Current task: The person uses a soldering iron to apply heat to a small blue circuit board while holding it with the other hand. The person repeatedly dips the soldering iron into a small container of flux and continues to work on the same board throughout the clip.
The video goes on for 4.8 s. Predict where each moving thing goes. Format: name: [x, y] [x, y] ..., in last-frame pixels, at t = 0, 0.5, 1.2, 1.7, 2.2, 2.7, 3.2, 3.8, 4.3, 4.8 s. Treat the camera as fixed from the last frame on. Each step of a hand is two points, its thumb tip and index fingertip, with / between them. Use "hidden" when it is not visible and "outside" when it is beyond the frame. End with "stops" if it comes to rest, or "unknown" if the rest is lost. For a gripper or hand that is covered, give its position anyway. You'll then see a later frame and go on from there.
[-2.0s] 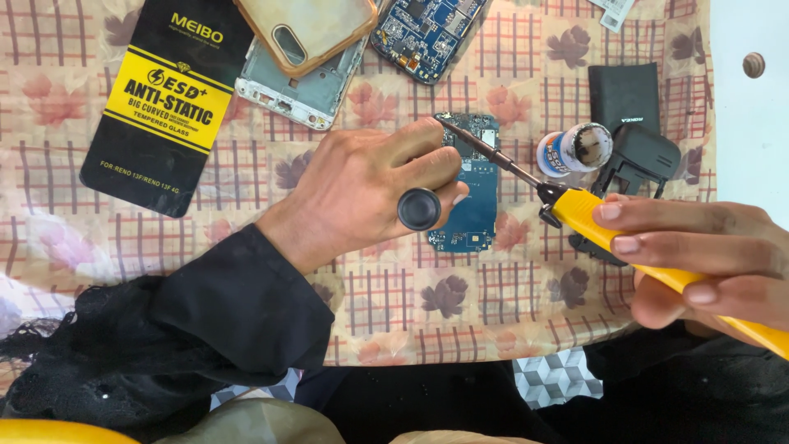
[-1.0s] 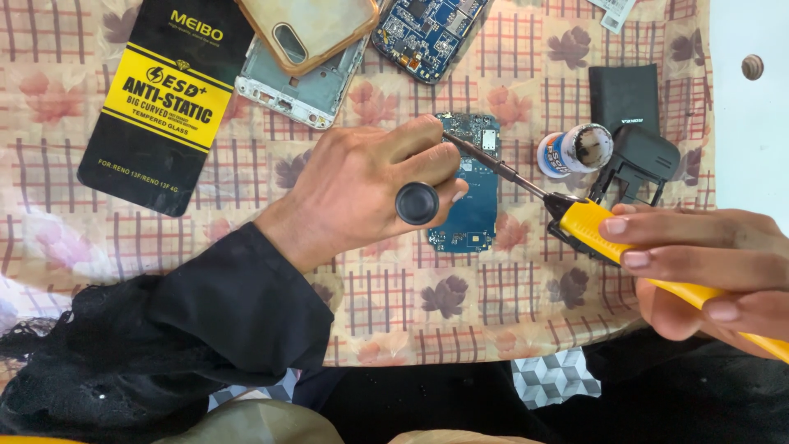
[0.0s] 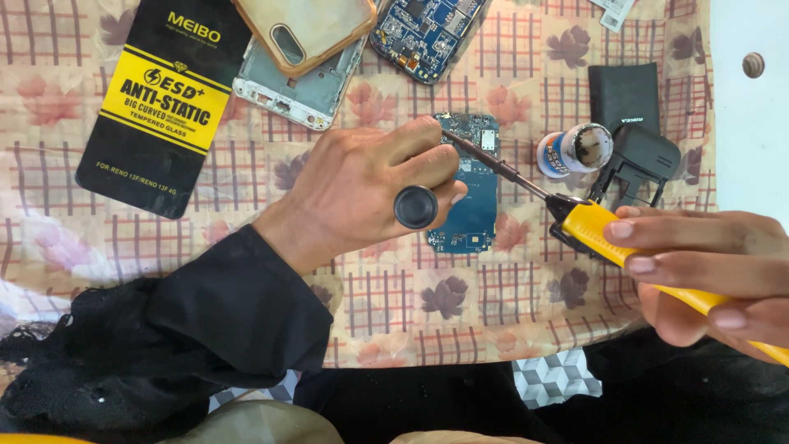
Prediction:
right hand: [639, 297]/[718, 286] [642, 309]/[669, 288] [632, 308]/[692, 287] [633, 298]/[713, 289] [625, 289]/[701, 282] [627, 302]/[703, 284] [633, 310]/[691, 287] [636, 322]/[694, 294] [645, 324]/[698, 300] [643, 320]/[702, 302]

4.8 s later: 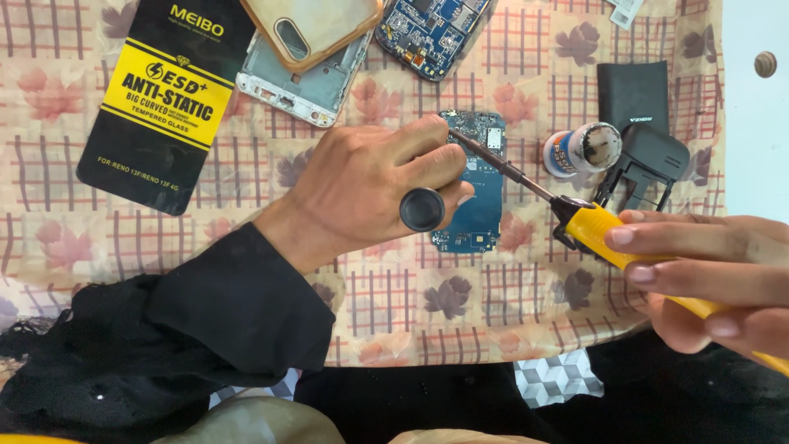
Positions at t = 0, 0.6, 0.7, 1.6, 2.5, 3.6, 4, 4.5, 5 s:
yellow soldering iron: [594, 231] [599, 226] [604, 220] [601, 220] [600, 228] [594, 235] [597, 231] [601, 231] [611, 233]
right hand: [646, 322]/[707, 305] [654, 314]/[714, 297] [658, 308]/[715, 296] [645, 295]/[675, 299] [659, 298]/[725, 303] [659, 331]/[711, 315] [648, 321]/[694, 299] [661, 312]/[661, 298] [645, 301]/[703, 308]

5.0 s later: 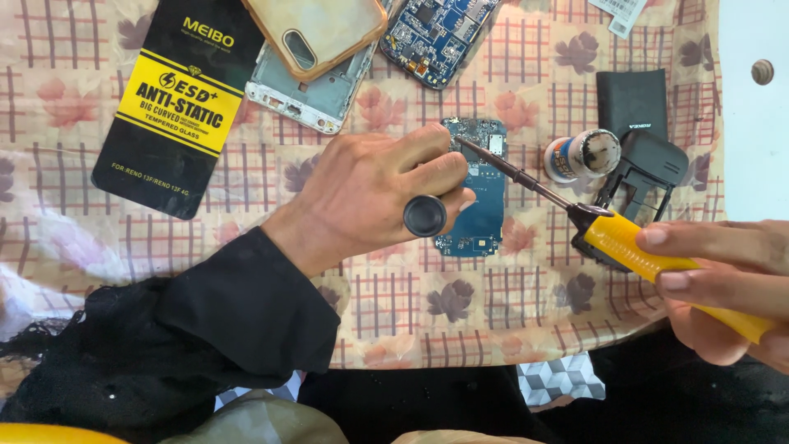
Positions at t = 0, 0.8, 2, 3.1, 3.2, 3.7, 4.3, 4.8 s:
yellow soldering iron: [613, 238] [615, 235] [606, 241] [609, 251] [610, 251] [613, 252] [615, 253] [628, 244]
right hand: [648, 306]/[706, 313] [639, 304]/[706, 303] [660, 356]/[744, 332] [658, 339]/[722, 310] [664, 333]/[732, 316] [668, 332]/[700, 303] [678, 353]/[711, 309] [686, 321]/[703, 282]

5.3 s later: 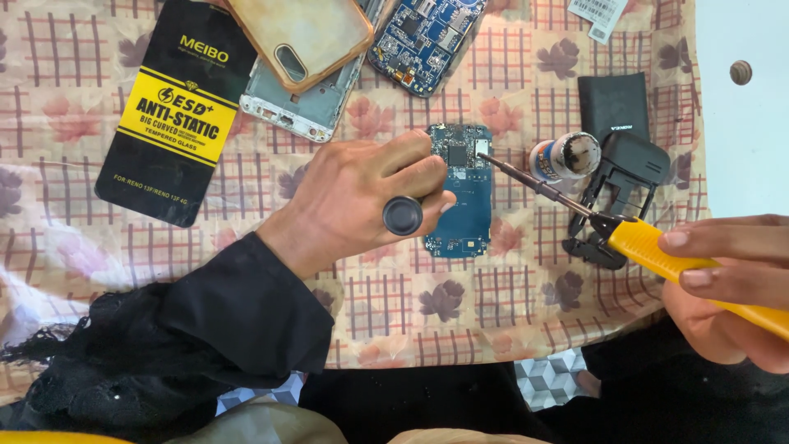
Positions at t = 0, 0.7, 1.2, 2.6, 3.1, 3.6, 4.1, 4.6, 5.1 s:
yellow soldering iron: [637, 243] [638, 248] [630, 251] [644, 252] [643, 253] [641, 254] [647, 255] [639, 243] [621, 236]
right hand: [633, 284]/[689, 308] [668, 275]/[710, 308] [660, 297]/[690, 284] [689, 300]/[721, 311] [683, 300]/[681, 276] [709, 317]/[711, 294] [707, 321]/[699, 295] [733, 347]/[703, 284] [692, 326]/[730, 311]

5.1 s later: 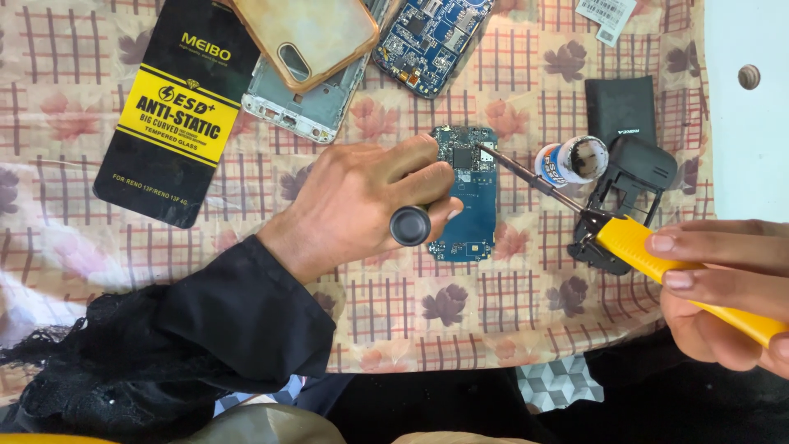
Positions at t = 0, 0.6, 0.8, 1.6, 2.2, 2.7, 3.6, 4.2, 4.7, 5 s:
yellow soldering iron: [625, 241] [622, 242] [622, 244] [634, 251] [623, 238] [633, 234] [633, 217] [760, 148] [659, 202] [690, 236]
left hand: [455, 205]/[431, 190] [455, 205]/[430, 190] [455, 205]/[430, 190] [457, 205]/[432, 189] [458, 208]/[436, 187] [458, 206]/[433, 188] [455, 202]/[427, 189] [443, 190]/[422, 178] stops
right hand: [695, 332]/[734, 318] [689, 341]/[752, 323] [681, 322]/[752, 321] [768, 377]/[706, 301] [679, 331]/[756, 321] [749, 320]/[695, 272] [755, 311]/[704, 244] [757, 171]/[732, 160] [788, 250]/[707, 220] [759, 303]/[726, 259]

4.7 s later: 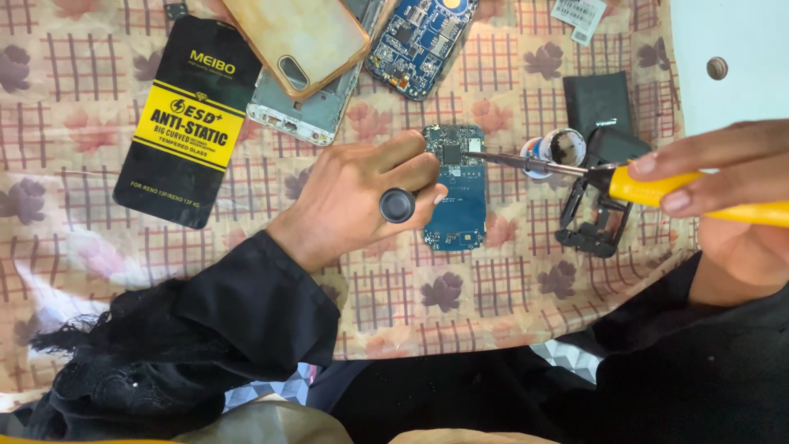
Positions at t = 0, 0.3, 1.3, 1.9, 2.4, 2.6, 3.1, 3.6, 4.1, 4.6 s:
yellow soldering iron: [641, 187] [668, 216] [554, 171] [531, 179] [526, 182] [531, 184] [543, 186] [541, 188] [543, 195] [531, 199]
left hand: [440, 191]/[418, 180] [435, 188]/[418, 177] [416, 175]/[404, 165] [416, 176]/[400, 167] [415, 175]/[401, 165] [417, 175]/[402, 164] [424, 177]/[409, 165] [423, 176]/[409, 166] [417, 176]/[401, 168] [415, 176]/[399, 168]
right hand: [761, 225]/[687, 202] [732, 273]/[703, 235] [604, 206]/[636, 185] [561, 205]/[594, 189] [554, 229]/[583, 205] [555, 227]/[589, 206] [586, 227]/[616, 201] [584, 239]/[611, 211] [597, 254]/[625, 219] [569, 251]/[598, 222]

